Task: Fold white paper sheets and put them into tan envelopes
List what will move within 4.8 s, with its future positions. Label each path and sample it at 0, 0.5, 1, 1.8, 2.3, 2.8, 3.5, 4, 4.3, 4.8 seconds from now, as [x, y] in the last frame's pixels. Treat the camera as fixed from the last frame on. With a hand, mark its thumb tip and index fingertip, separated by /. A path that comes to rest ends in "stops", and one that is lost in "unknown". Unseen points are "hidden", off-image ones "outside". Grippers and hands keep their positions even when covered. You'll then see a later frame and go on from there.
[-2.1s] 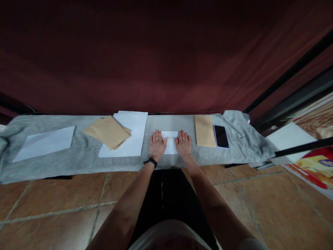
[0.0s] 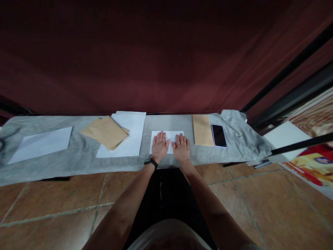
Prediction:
left hand: [169, 141]/[165, 134] [161, 144]/[154, 136] [159, 145]/[153, 137] [165, 142]/[162, 135] [169, 137]/[166, 132] [163, 140]/[157, 134] [170, 152]/[167, 144] [166, 156]/[159, 147] [157, 154]/[153, 147] [157, 146]/[156, 148]
right hand: [174, 144]/[178, 136] [176, 144]/[181, 136] [182, 146]/[187, 139] [167, 144]/[167, 137] [169, 140]/[169, 133] [175, 140]/[180, 134] [171, 153]/[170, 144] [172, 155]/[176, 145] [175, 156]/[181, 146] [176, 156]/[181, 147]

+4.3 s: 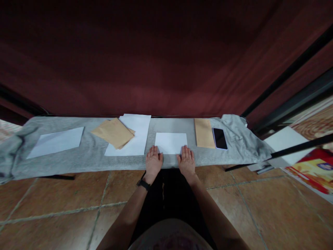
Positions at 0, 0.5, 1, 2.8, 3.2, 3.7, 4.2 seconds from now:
left hand: [161, 153]/[157, 147] [161, 146]/[160, 148] [162, 144]/[160, 147] [160, 149]/[155, 139] [160, 149]/[154, 140] [160, 147]/[157, 138] [160, 146]/[158, 137]
right hand: [178, 156]/[183, 147] [179, 156]/[183, 148] [175, 156]/[178, 146] [183, 149]/[185, 142] [182, 151]/[182, 142] [173, 152]/[172, 146] [171, 150]/[172, 143]

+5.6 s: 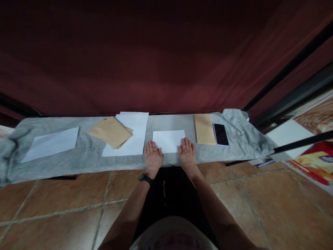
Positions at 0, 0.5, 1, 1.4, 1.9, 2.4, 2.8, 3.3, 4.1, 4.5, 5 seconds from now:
left hand: [160, 149]/[154, 142] [176, 149]/[171, 140] [167, 146]/[163, 138] [165, 148]/[164, 139] [167, 144]/[163, 138] [172, 138]/[170, 132] [167, 137]/[163, 131] [162, 139]/[156, 133] [168, 145]/[167, 137] [167, 141]/[168, 134] [165, 139]/[161, 132]
right hand: [180, 147]/[183, 139] [180, 147]/[183, 140] [179, 145]/[180, 137] [165, 141]/[166, 135] [171, 139]/[173, 132] [173, 139]/[173, 132] [172, 138]/[175, 131] [177, 138]/[183, 132] [172, 139]/[172, 134] [168, 137]/[168, 132] [172, 137]/[175, 131]

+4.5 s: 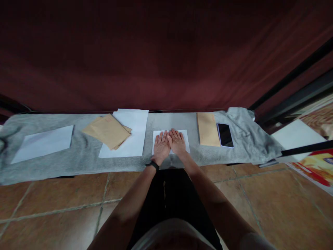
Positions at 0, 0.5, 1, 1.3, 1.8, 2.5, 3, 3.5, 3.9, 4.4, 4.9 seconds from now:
left hand: [168, 142]/[169, 134] [166, 139]/[162, 132] [164, 143]/[157, 136] [163, 148]/[155, 140] [169, 154]/[163, 144] [186, 151]/[183, 142] [184, 140]/[182, 132] [186, 142]/[188, 135] [188, 151]/[191, 143] [187, 162]/[191, 153] [183, 164]/[182, 152]
right hand: [169, 138]/[169, 132] [173, 138]/[176, 130] [180, 142]/[186, 134] [181, 146]/[188, 138] [184, 150]/[190, 142] [187, 151]/[189, 142] [186, 150]/[190, 142] [188, 151]/[190, 142] [190, 150]/[189, 142] [188, 151]/[185, 145] [186, 152]/[184, 145]

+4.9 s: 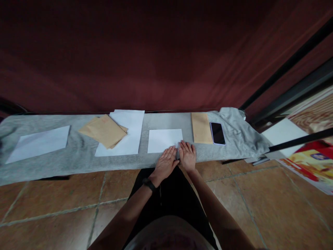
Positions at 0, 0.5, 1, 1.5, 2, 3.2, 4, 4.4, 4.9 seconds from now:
left hand: [177, 161]/[176, 150] [164, 154]/[159, 144] [163, 150]/[159, 141] [168, 151]/[168, 141] [170, 152]/[167, 141] [171, 142]/[168, 134] [164, 139]/[162, 131] [158, 140]/[154, 132] [156, 149]/[151, 140]
right hand: [180, 149]/[179, 143] [180, 150]/[179, 143] [175, 147]/[174, 141] [167, 146]/[166, 138] [172, 146]/[173, 137] [173, 145]/[175, 137] [169, 139]/[171, 131] [175, 138]/[180, 131] [181, 141]/[184, 139]

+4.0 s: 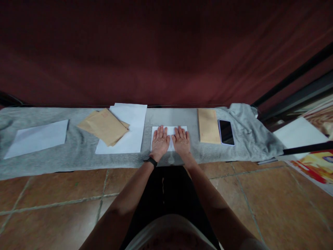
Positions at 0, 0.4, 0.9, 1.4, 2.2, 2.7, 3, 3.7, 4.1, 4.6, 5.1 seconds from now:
folded white paper sheet: [170, 138] [170, 139] [170, 139] [170, 136] [170, 145] [170, 145] [171, 146] [170, 146] [170, 146] [170, 145] [170, 141]
left hand: [168, 137]/[166, 129] [162, 138]/[157, 129] [159, 148]/[154, 138] [157, 147]/[153, 138] [155, 147]/[158, 140] [170, 144]/[173, 140] [161, 148]/[167, 144] [176, 144]/[180, 138] [173, 139]/[175, 131] [160, 149]/[166, 146] [162, 157]/[165, 149]
right hand: [173, 137]/[175, 129] [180, 137]/[186, 129] [186, 140]/[190, 137] [187, 136]/[184, 138] [182, 159]/[176, 153] [183, 162]/[175, 158] [185, 163]/[177, 153] [183, 163]/[176, 154] [183, 163]/[176, 154] [184, 159]/[176, 151] [182, 151]/[178, 148]

